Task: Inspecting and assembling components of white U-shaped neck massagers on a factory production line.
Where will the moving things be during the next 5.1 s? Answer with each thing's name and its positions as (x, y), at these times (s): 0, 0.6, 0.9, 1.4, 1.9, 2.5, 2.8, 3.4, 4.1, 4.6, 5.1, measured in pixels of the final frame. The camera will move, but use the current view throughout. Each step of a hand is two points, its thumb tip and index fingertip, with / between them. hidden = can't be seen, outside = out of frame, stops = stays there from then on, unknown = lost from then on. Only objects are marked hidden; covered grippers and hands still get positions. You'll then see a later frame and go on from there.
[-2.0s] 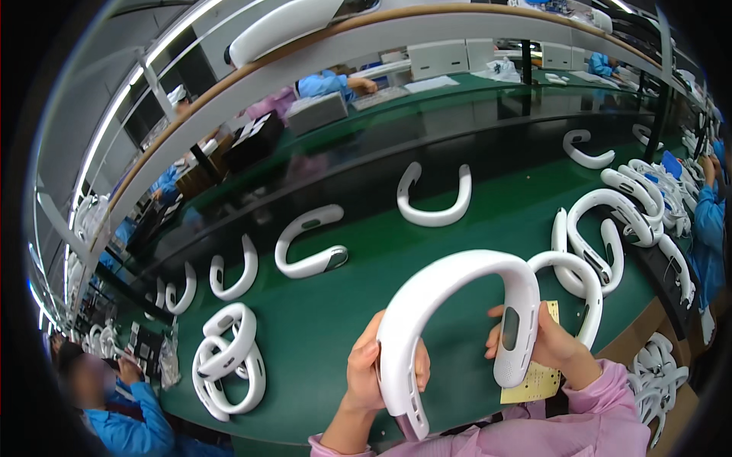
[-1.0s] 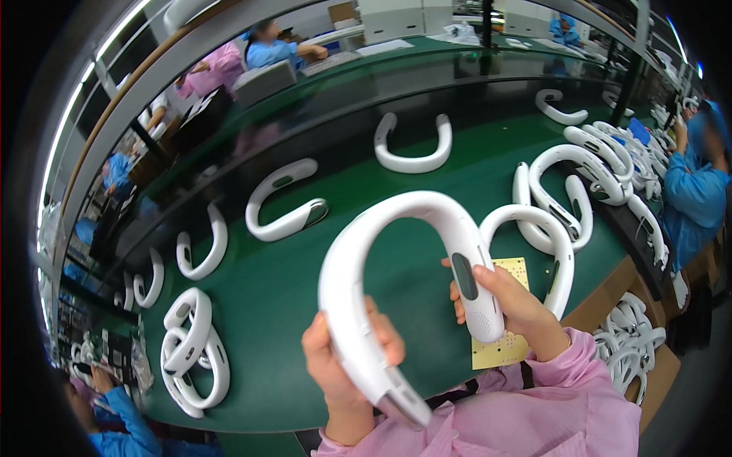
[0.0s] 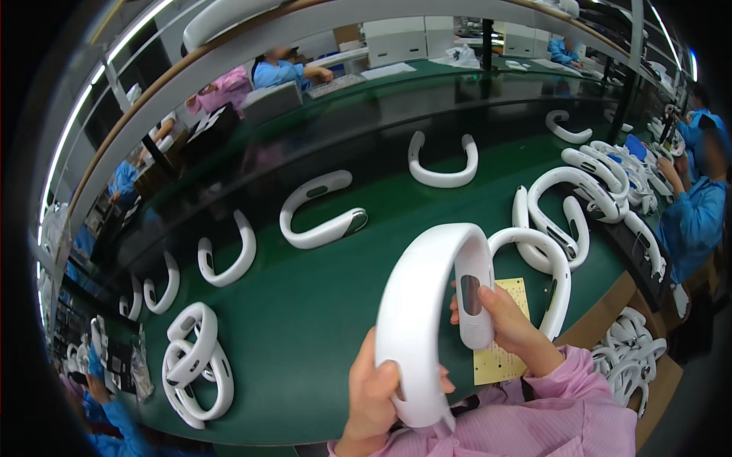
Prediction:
white U-shaped neck massager: (452, 236) (371, 250) (377, 253) (436, 308) (405, 343) (396, 150) (401, 155) stops
white U-shaped neck massager: (287, 234) (287, 234) (287, 234) (287, 234) (287, 234) (336, 178) (296, 192) (375, 272) (361, 267) (375, 275) (411, 272)
left hand: (386, 363)/(406, 332) (333, 310)/(365, 299) (340, 313)/(372, 301) (358, 372)/(334, 311) (300, 283)/(347, 287) (370, 218)/(361, 207) (365, 243)/(347, 221) (307, 365)/(362, 344) (328, 354)/(374, 324) (367, 394)/(394, 352) (343, 420)/(371, 354)
right hand: (479, 286)/(457, 288) (474, 357)/(452, 281) (460, 352)/(442, 284) (484, 282)/(486, 240) (452, 234)/(444, 247) (453, 144)/(450, 164) (407, 261)/(380, 197) (453, 325)/(446, 306) (427, 313)/(421, 310) (413, 318)/(405, 317) (427, 313)/(421, 303)

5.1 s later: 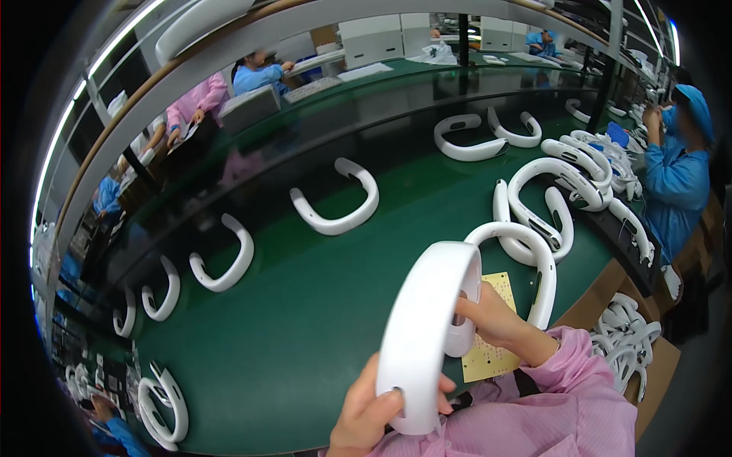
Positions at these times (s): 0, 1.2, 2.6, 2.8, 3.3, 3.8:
white U-shaped neck massager: (451, 254) (425, 264) (424, 122) stops
white U-shaped neck massager: (341, 226) (341, 226) (418, 188) (407, 178) (369, 232) (331, 252)
left hand: (397, 390)/(404, 334) (356, 338)/(355, 309) (397, 199)/(394, 184) (382, 212)/(373, 192) (288, 337)/(336, 306) (275, 341)/(316, 308)
right hand: (444, 297)/(436, 289) (461, 280)/(466, 231) (463, 160)/(465, 166) (447, 204)/(438, 158) (453, 301)/(433, 292) (424, 315)/(412, 309)

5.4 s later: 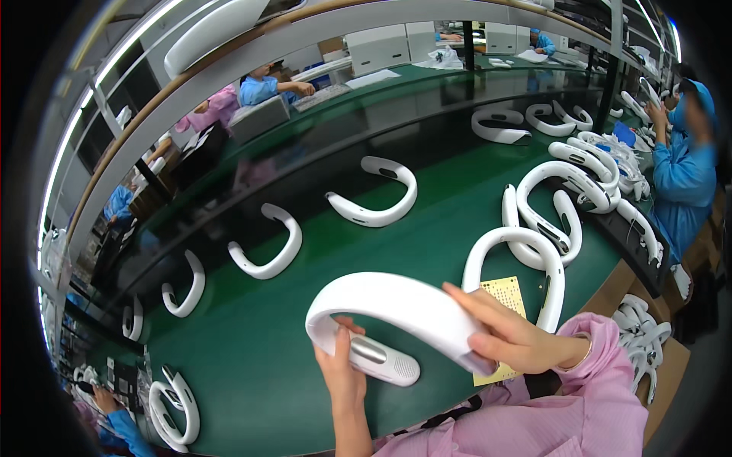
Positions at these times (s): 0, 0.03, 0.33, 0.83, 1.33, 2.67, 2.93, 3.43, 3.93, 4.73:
white U-shaped neck massager: (337, 295) (335, 296) (347, 288) (437, 275) (432, 352) (458, 139) stops
white U-shaped neck massager: (270, 271) (270, 271) (270, 271) (270, 271) (270, 271) (441, 169) (393, 245) (386, 262) (395, 267) (329, 296)
left hand: (344, 331)/(327, 312) (344, 325)/(332, 310) (372, 320)/(380, 303) (387, 397)/(367, 326) (319, 293)/(355, 295) (336, 251)/(384, 261) (321, 337)/(358, 317) (354, 369)/(369, 331) (374, 390)/(377, 355) (334, 332)/(335, 321)
right hand: (472, 336)/(451, 289) (470, 347)/(445, 295) (448, 374)/(416, 313) (473, 291)/(481, 228) (470, 221)/(454, 242) (492, 247)/(485, 216) (476, 284)/(458, 274) (439, 314)/(433, 302) (436, 315)/(429, 301) (465, 353)/(454, 284)

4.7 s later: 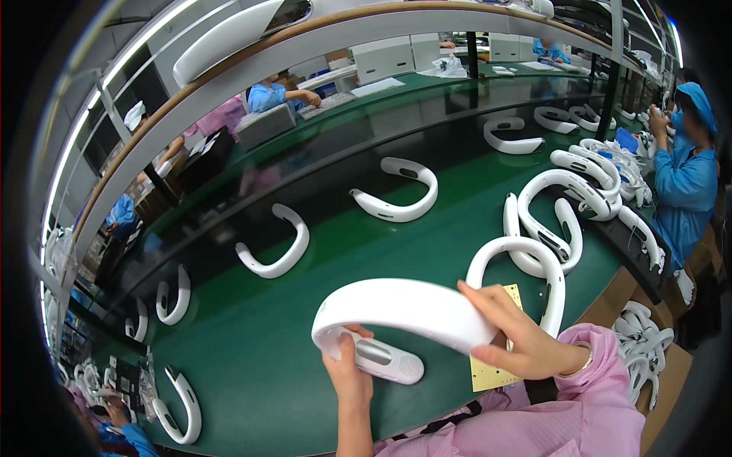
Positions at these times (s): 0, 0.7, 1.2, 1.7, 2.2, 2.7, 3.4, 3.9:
white U-shaped neck massager: (349, 299) (432, 274) (406, 347) (429, 300) (457, 139) (453, 157) stops
white U-shaped neck massager: (409, 213) (409, 213) (409, 213) (409, 213) (467, 175) (384, 147) (293, 277) (333, 289)
left hand: (348, 334)/(348, 323) (356, 331)/(389, 308) (329, 333)/(345, 318) (358, 235)/(379, 245) (448, 199)/(445, 188) (296, 250)/(336, 243) (270, 357)/(308, 338) (329, 409)/(361, 365)
right hand: (474, 352)/(464, 288) (459, 302)/(451, 279) (458, 252)/(448, 232) (477, 208)/(481, 204) (510, 139)/(510, 150) (470, 274)/(448, 243) (436, 333)/(424, 318) (412, 337)/(407, 329)

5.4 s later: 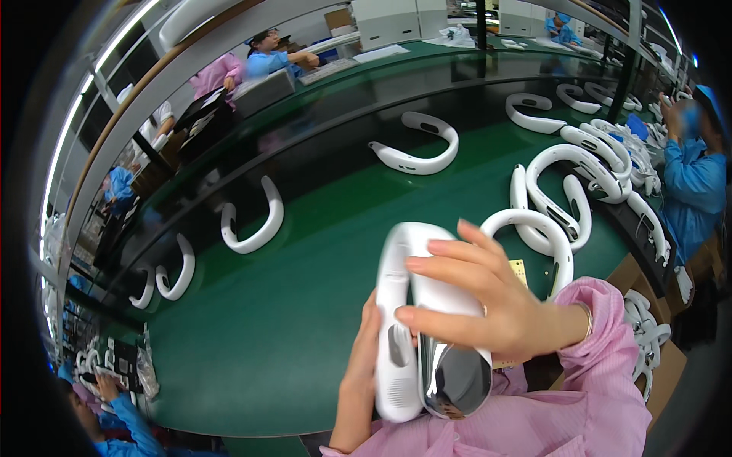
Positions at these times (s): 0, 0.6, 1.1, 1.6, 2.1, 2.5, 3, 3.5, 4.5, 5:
white U-shaped neck massager: (409, 236) (467, 292) (392, 194) (408, 110) stops
white U-shaped neck massager: (437, 165) (437, 165) (437, 165) (487, 137) (523, 171) (333, 237) (301, 248) (298, 257) (249, 295) (338, 249)
left hand: (370, 305)/(383, 292) (315, 300)/(345, 285) (333, 242)/(348, 235) (367, 257)/(374, 249) (448, 309)/(428, 255) (284, 332)/(338, 324) (293, 339)/(346, 316) (308, 372)/(358, 336) (325, 307)/(321, 287) (327, 310)/(348, 287)
right hand: (444, 322)/(411, 311) (468, 208)/(454, 212) (417, 164)/(422, 170) (473, 164)/(471, 151) (495, 281)/(469, 219) (480, 299)/(447, 267) (442, 280)/(426, 285) (433, 280)/(415, 290) (422, 385)/(405, 289) (406, 323)/(369, 300)

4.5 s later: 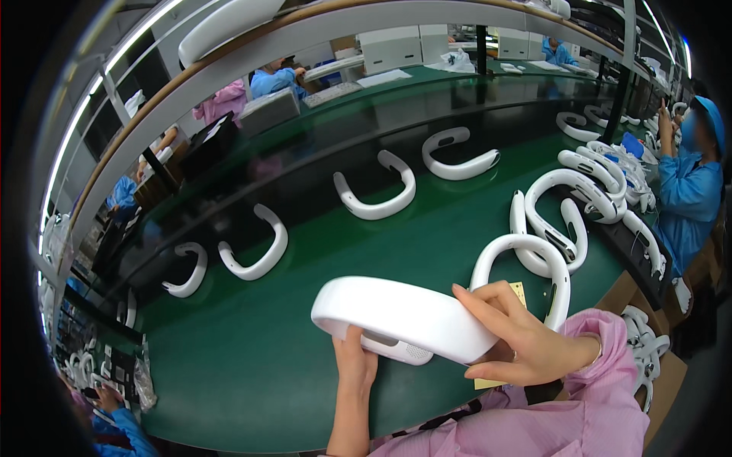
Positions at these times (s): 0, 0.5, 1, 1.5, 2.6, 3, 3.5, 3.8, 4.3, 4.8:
white U-shaped neck massager: (337, 299) (429, 257) (417, 330) (425, 300) (387, 167) stops
white U-shaped neck massager: (379, 211) (379, 211) (379, 211) (379, 211) (370, 185) (332, 268) (350, 249) (365, 248) (376, 254) (340, 288)
left hand: (360, 318)/(352, 301) (368, 320)/(380, 300) (335, 338)/(347, 312) (351, 238)/(370, 240) (288, 262)/(333, 242) (280, 362)/(325, 319) (304, 338)/(341, 325) (315, 355)/(364, 336) (317, 374)/(366, 356) (273, 363)/(324, 330)
right hand: (470, 373)/(457, 293) (458, 321)/(438, 300) (471, 242)/(462, 225) (475, 222)/(483, 208) (451, 278)/(439, 250) (440, 336)/(427, 317) (435, 327)/(430, 310) (435, 323)/(430, 306) (435, 329)/(428, 300) (441, 344)/(449, 281)

